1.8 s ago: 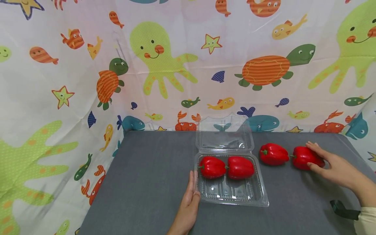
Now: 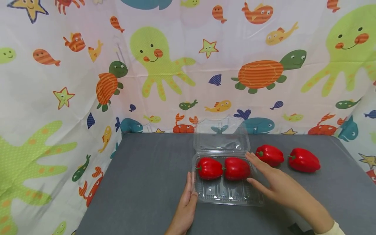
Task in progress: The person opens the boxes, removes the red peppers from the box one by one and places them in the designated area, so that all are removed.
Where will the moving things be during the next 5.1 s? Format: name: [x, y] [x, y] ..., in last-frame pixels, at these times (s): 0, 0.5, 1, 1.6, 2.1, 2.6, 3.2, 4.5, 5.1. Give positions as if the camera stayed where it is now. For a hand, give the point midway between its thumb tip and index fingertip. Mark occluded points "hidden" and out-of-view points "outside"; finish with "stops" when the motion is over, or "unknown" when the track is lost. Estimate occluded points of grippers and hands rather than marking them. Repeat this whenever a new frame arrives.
red bell pepper: [237, 169] [237, 169] [237, 169] [237, 169] [237, 169] [237, 170] [238, 168] [258, 161] [274, 166]
right hand: [247, 168] [239, 172] [237, 172] [237, 170] [236, 169] [235, 168] [236, 167] [259, 162] [274, 167]

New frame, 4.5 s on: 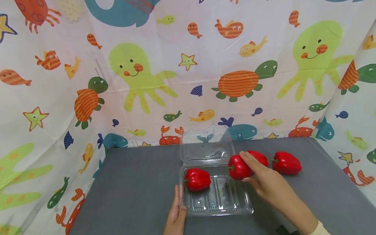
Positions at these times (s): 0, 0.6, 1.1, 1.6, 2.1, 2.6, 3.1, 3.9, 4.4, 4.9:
red bell pepper: [242, 167] [258, 171] [259, 177] [260, 179] [260, 180] stops
right hand: [243, 168] [258, 171] [259, 179] [258, 180] [257, 180] [257, 181] [258, 182] [243, 178] [217, 177] [205, 179]

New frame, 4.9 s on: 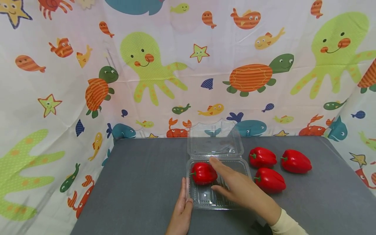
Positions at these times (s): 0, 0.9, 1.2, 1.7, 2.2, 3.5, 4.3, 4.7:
red bell pepper: [204, 174] [204, 174] [204, 174] [204, 174] [204, 173] [227, 165] [243, 163] [260, 161]
right hand: [212, 173] [207, 172] [206, 173] [203, 173] [203, 172] [227, 167] [245, 165] [260, 164]

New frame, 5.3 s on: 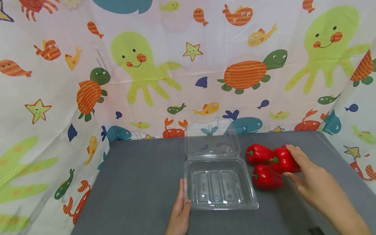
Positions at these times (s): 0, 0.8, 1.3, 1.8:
red bell pepper: [286, 161] [301, 172] [299, 177] [298, 178]
right hand: [285, 161] [301, 172] [299, 177] [298, 177]

